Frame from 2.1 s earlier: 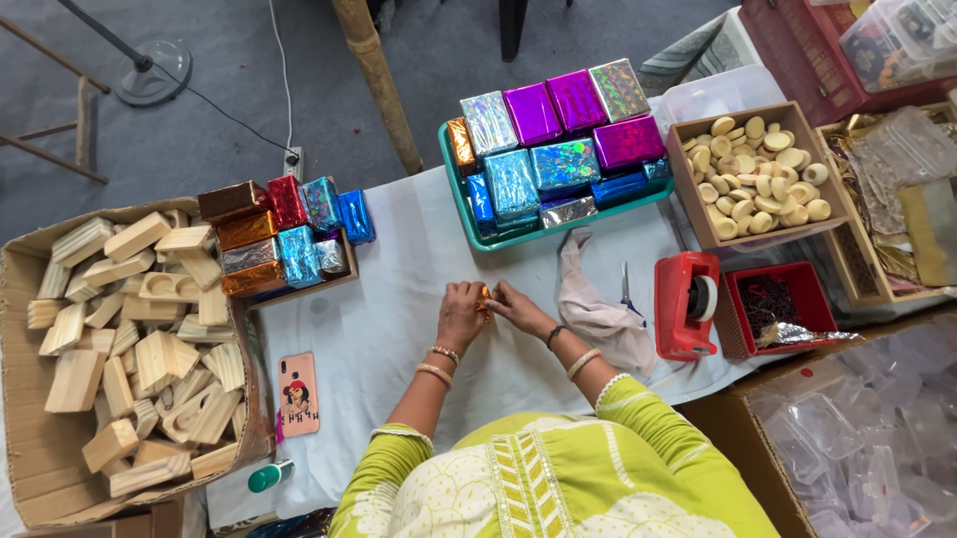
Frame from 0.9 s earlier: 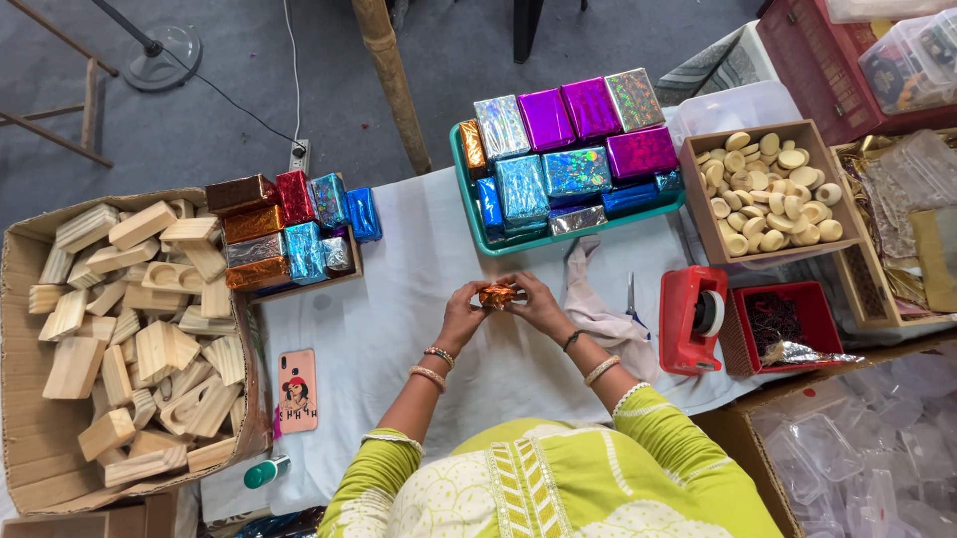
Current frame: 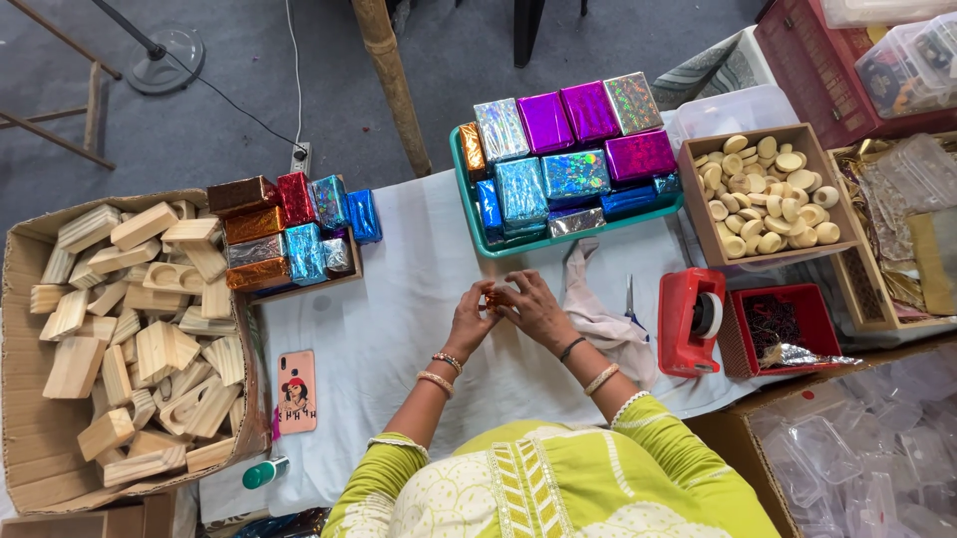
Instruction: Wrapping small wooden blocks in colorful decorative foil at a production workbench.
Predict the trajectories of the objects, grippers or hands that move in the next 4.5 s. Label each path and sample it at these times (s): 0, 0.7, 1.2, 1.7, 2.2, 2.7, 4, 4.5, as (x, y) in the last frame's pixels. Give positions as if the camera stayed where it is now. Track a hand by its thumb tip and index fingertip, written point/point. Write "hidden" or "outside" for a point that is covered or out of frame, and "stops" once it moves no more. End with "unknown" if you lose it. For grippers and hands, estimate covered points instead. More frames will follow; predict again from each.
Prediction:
right hand: (499, 308)/(497, 288) (502, 304)/(498, 290) (500, 296)/(499, 287) (498, 292)/(497, 279) (509, 302)/(517, 282) (509, 305)/(515, 286) (506, 300)/(500, 280) (508, 292)/(502, 272)

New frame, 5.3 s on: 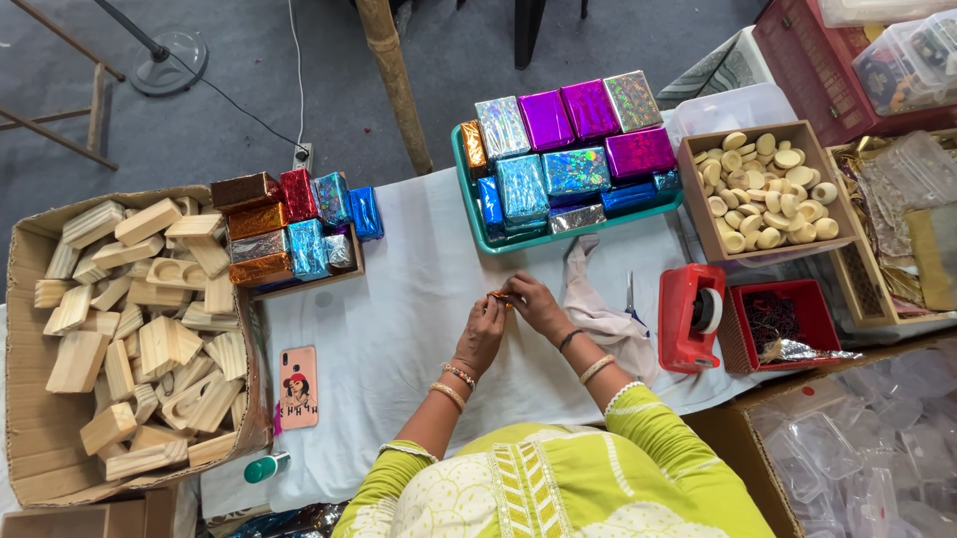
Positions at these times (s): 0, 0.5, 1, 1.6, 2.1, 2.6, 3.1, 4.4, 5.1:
right hand: (504, 297)/(504, 292) (505, 307)/(500, 300) (532, 331)/(505, 309) (712, 369)/(726, 353) (708, 347)/(713, 348) (710, 359)/(710, 354) (701, 366)/(704, 366) (562, 327)/(565, 324) (502, 296)/(512, 294)

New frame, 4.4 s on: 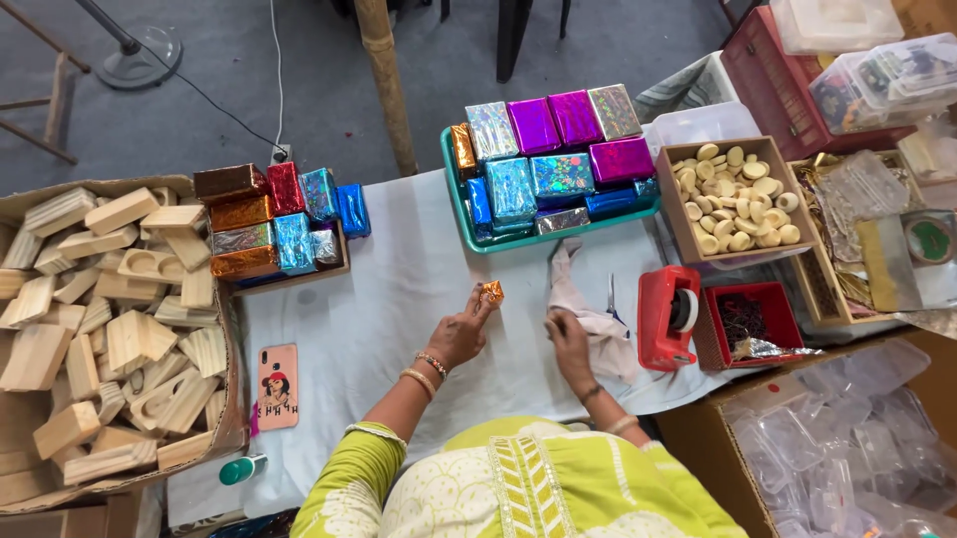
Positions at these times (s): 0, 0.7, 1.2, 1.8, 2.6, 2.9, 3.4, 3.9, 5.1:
orange foil-wrapped block: (490, 291) (489, 287) (491, 289) (490, 292) (507, 328) (494, 337) (475, 319) (410, 255) (378, 203)
left hand: (475, 328)/(484, 297) (479, 330)/(487, 295) (477, 328)/(485, 298) (482, 334)/(483, 297) (481, 329)/(470, 309) (485, 327)/(477, 312) (404, 348)/(380, 329) (398, 358)/(381, 337) (400, 357)/(383, 338)
right hand: (547, 322)/(549, 320) (489, 291)/(498, 289) (497, 299)/(496, 290) (510, 302)/(510, 287) (522, 339)/(520, 316) (515, 347)/(509, 327) (494, 333)/(488, 319) (429, 270)/(430, 249) (387, 222)/(394, 201)

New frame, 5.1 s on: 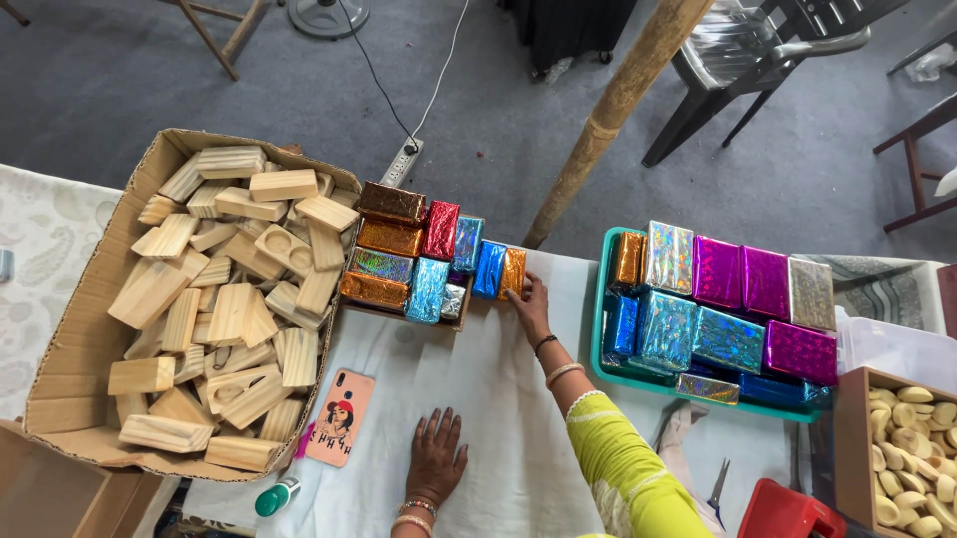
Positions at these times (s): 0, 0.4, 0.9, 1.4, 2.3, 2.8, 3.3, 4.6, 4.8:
orange foil-wrapped block: (513, 272) (511, 274) (522, 263) (492, 262) (501, 260) stops
left hand: (465, 444)/(457, 415) (465, 443)/(457, 414) (464, 442)/(457, 413) (463, 441)/(456, 412) (460, 438)/(453, 410) (467, 441)/(455, 406) outside/(435, 510) (220, 392)/(201, 390) (210, 390)/(197, 390)
right hand: (509, 290)/(524, 271) (496, 302)/(521, 262) (509, 284)/(527, 265) (480, 294)/(495, 264) (562, 487)/(560, 461) (584, 534)/(582, 507) (598, 532)/(592, 510) outside/(635, 524) outside/(638, 532)

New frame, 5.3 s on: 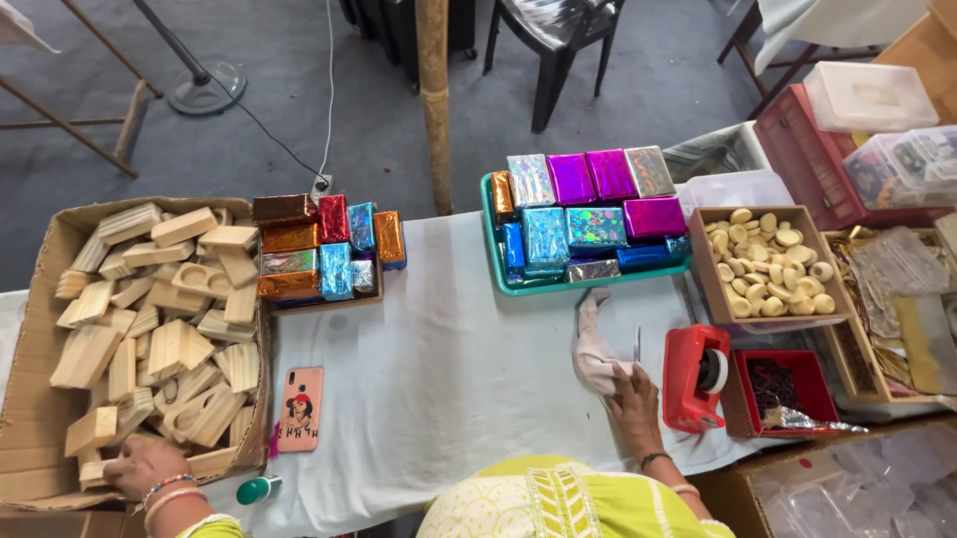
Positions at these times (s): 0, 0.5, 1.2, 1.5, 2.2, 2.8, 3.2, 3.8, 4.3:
pale pink cloth: (597, 354) (594, 354) (531, 366) (528, 341) (523, 357) (515, 359) (533, 339) (538, 350) (530, 382)
wooden block with two round wells and swivel lid: (102, 472) (95, 435) (510, 375) (523, 375) (529, 411) (524, 408) (533, 389) (514, 379) (501, 363)
left hand: (160, 442)/(139, 445) (159, 440)/(153, 438) (506, 404)/(495, 400) (537, 393)/(516, 355) (513, 403)/(510, 365) (506, 374)/(486, 360) (526, 369)/(521, 344) (477, 336)/(498, 316) (475, 335)/(494, 314)
right hand: (607, 400)/(613, 367) (611, 393)/(610, 380) (537, 350)/(525, 335) (529, 349)/(529, 337) (544, 361)/(521, 356) (534, 364)/(510, 354) (535, 335)/(526, 338) (542, 362)/(540, 346) (525, 372)/(518, 355)

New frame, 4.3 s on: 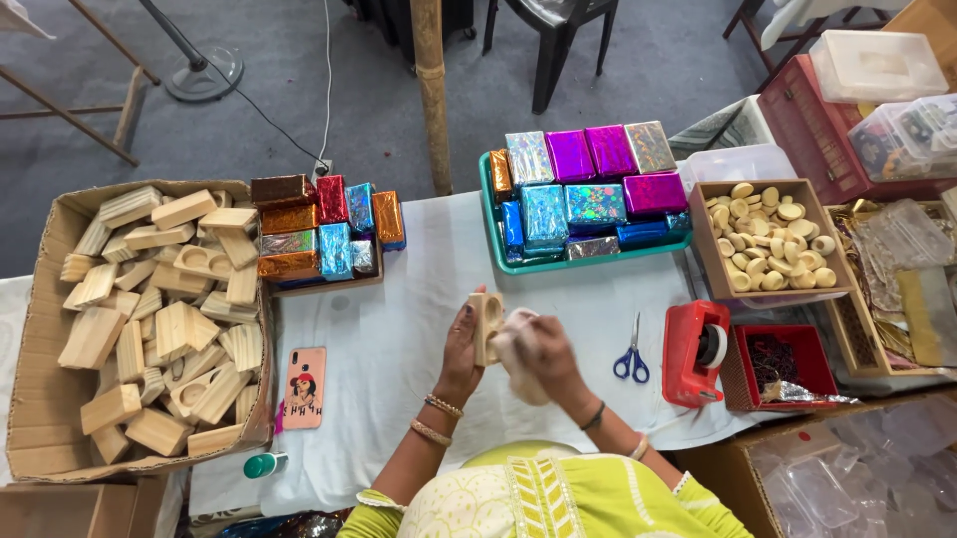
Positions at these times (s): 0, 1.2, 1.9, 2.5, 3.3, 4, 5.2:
pale pink cloth: (519, 351) (580, 374) (594, 317) stops
wooden block with two round wells and swivel lid: (487, 332) (479, 346) (518, 311) (464, 309) (466, 276) (463, 277) (459, 292)
left hand: (466, 308)/(485, 287) (449, 306)/(474, 305) (493, 280)/(507, 275) (459, 296)/(454, 290) (479, 310)/(466, 274) (488, 329)/(476, 288) (452, 310)/(458, 299)
right hand: (516, 344)/(509, 327) (578, 360)/(584, 344) (534, 343)/(538, 328) (532, 329)/(531, 313) (716, 243)/(722, 232) (718, 243)/(726, 234) (717, 215)/(723, 210)

